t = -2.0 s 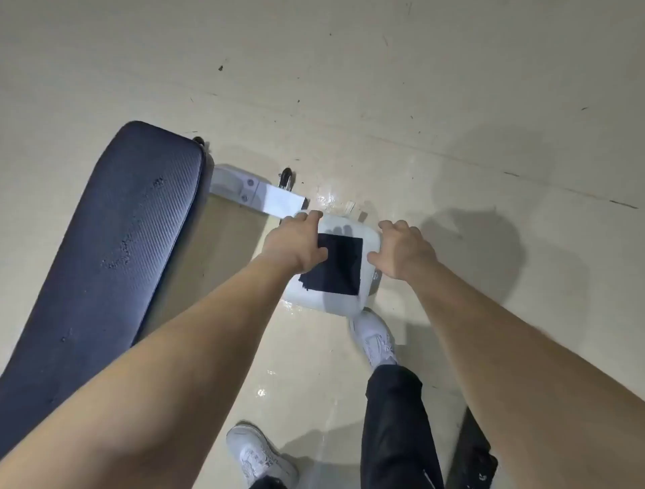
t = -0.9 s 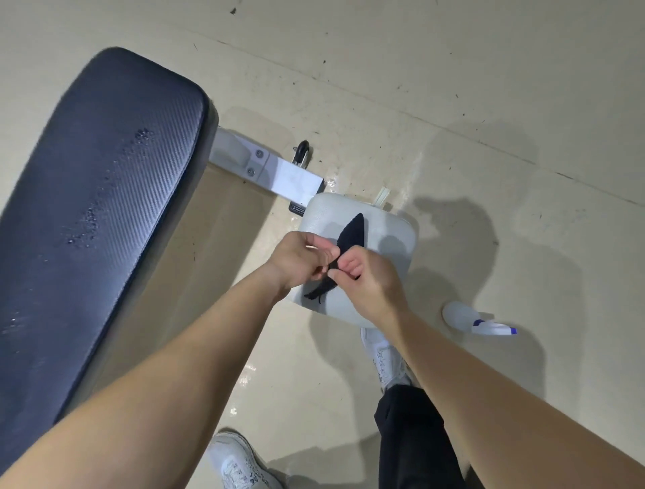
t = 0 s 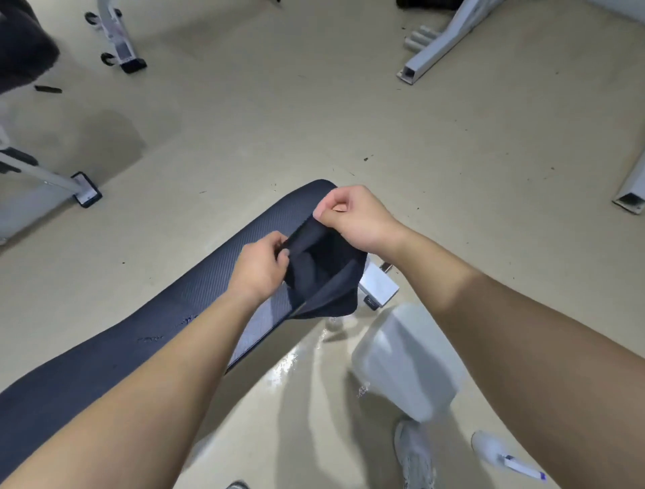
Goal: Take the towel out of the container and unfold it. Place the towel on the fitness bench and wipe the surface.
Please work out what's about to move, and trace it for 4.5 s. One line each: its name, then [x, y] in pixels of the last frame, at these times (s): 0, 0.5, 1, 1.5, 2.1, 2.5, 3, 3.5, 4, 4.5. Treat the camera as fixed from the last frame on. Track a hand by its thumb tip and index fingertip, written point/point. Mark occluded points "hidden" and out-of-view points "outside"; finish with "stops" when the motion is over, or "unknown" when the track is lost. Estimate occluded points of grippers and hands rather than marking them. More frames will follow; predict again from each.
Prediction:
black towel: [322, 270] [291, 197] [303, 233] [291, 227] [253, 271] [298, 263] [304, 201] [306, 250] [244, 311] [183, 300]
left hand: [285, 251]/[288, 252] [245, 181]/[242, 186] [270, 244]/[263, 253] [288, 230]/[280, 210] [246, 276]/[233, 258] [291, 266]/[276, 248] [298, 200]/[290, 184] [302, 252]/[292, 232] [240, 319]/[225, 302] [172, 304]/[158, 288]
right hand: [318, 212]/[316, 218] [336, 174]/[339, 181] [325, 232]/[330, 238] [297, 227]/[302, 206] [256, 273]/[253, 251] [306, 264]/[304, 240] [310, 200]/[311, 180] [312, 253]/[313, 232] [250, 316]/[242, 292] [182, 299]/[173, 278]

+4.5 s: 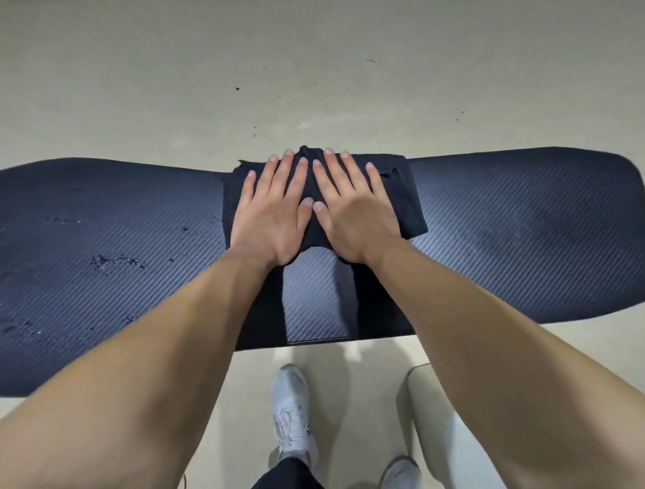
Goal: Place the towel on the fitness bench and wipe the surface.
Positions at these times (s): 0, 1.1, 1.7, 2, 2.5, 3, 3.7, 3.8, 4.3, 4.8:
black towel: [317, 202] [199, 268] [154, 246] [148, 338] [85, 295] [1, 217] [31, 343] [20, 342] outside outside
left hand: [304, 199]/[295, 161] [187, 281]/[164, 247] [138, 252]/[114, 218] [132, 353]/[105, 317] [70, 307]/[41, 278] outside [11, 357]/outside [5, 355]/outside outside outside
right hand: [320, 201]/[323, 161] [205, 269]/[195, 227] [164, 255]/[157, 210] [154, 352]/[146, 307] [86, 301]/[76, 260] [4, 223]/outside [28, 356]/[14, 316] [22, 357]/[5, 319] outside outside

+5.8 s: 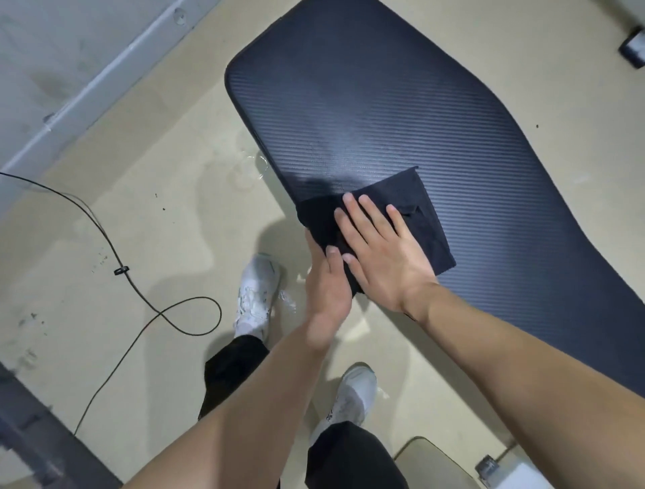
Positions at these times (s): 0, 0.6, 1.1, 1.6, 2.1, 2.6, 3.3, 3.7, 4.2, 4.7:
black towel: [371, 230] [347, 202] [288, 62] [354, 23] [438, 79] [520, 167] [367, 38] [381, 152] [542, 331] outside
left hand: [331, 245]/[315, 222] [303, 207]/[297, 181] [225, 59]/[238, 68] outside/[319, 7] [448, 40]/[427, 53] [539, 141]/[516, 147] [354, 23]/outside [361, 145]/[360, 103] [534, 321]/[546, 277] outside
right hand: [350, 252]/[348, 209] [328, 225]/[318, 178] [252, 83]/[251, 36] [340, 2]/outside [463, 64]/[466, 82] [544, 160]/[536, 179] [371, 46]/[395, 25] [378, 169]/[406, 137] [535, 350]/[571, 327] outside

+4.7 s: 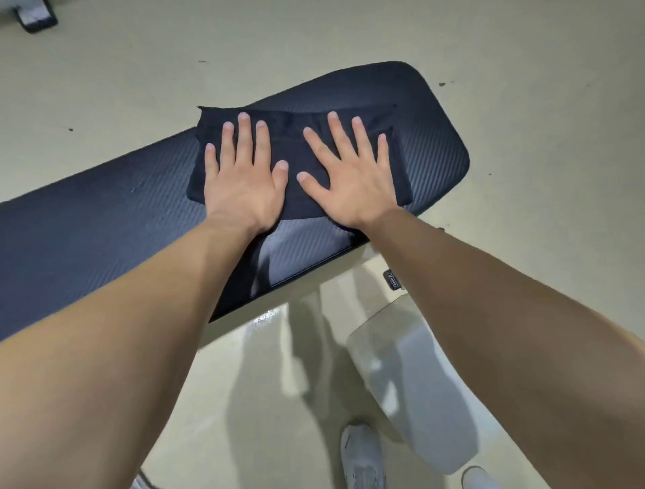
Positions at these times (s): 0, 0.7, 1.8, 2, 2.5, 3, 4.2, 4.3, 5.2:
black towel: [297, 161] [395, 161] [309, 216] [375, 181] [442, 150] [434, 163] [165, 300] [202, 277] [379, 193]
left hand: [279, 161]/[255, 124] [403, 170]/[416, 137] [309, 231]/[336, 198] [383, 198]/[407, 168] [468, 138]/[447, 135] [453, 168]/[472, 155] [164, 326]/[209, 296] [205, 304]/[246, 277] [386, 205]/[421, 182]
right hand: [302, 174]/[310, 129] [418, 180]/[462, 170] [326, 244]/[358, 248] [395, 211]/[413, 217] [475, 142]/[450, 151] [445, 189]/[448, 193] [162, 343]/[204, 331] [201, 321]/[238, 313] [395, 225]/[393, 227]

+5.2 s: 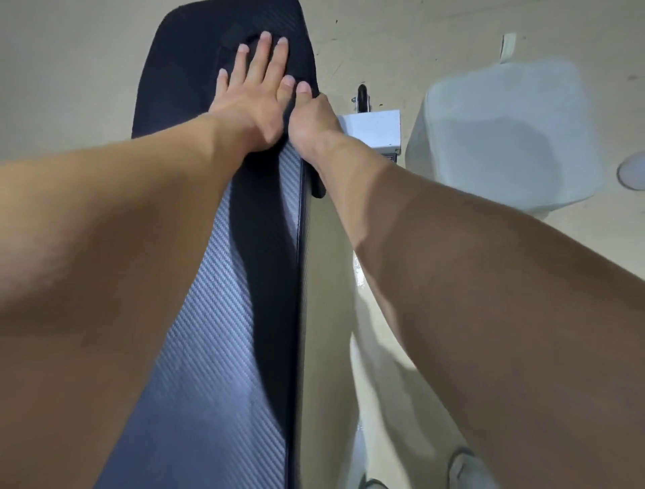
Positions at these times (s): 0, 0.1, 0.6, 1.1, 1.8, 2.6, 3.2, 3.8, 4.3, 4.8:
black towel: [270, 93] [269, 121] [250, 315] outside outside outside outside outside outside outside
left hand: [284, 90]/[279, 43] [283, 115]/[273, 68] [277, 326]/[264, 272] outside outside outside outside outside outside outside
right hand: [307, 87]/[314, 102] [307, 115]/[316, 121] [300, 336]/[309, 306] outside outside outside outside outside outside outside

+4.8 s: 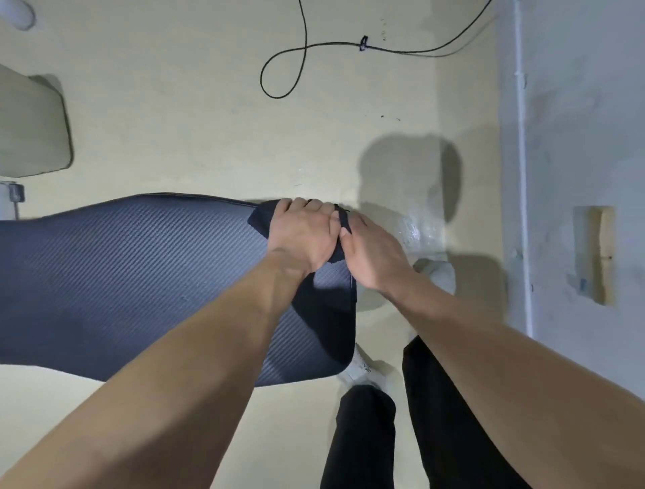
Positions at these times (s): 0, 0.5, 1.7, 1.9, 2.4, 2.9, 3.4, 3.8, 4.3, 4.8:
black towel: [305, 228] [322, 307] [311, 327] [309, 350] [314, 349] [217, 361] [210, 375] [237, 360] [133, 371] [1, 356]
left hand: [332, 214]/[327, 215] [349, 335]/[350, 296] [339, 354]/[332, 317] [331, 366]/[317, 341] [302, 372]/[318, 354] [208, 387]/[226, 360] [206, 392]/[237, 362] [235, 387]/[256, 353] [158, 361]/[140, 389] [3, 380]/[19, 357]
right hand: [345, 227]/[342, 218] [354, 344]/[355, 311] [343, 358]/[346, 335] [347, 369]/[344, 363] [341, 370]/[309, 350] [248, 380]/[204, 367] [239, 398]/[196, 378] [279, 373]/[224, 372] [175, 389]/[118, 389] [62, 350]/outside

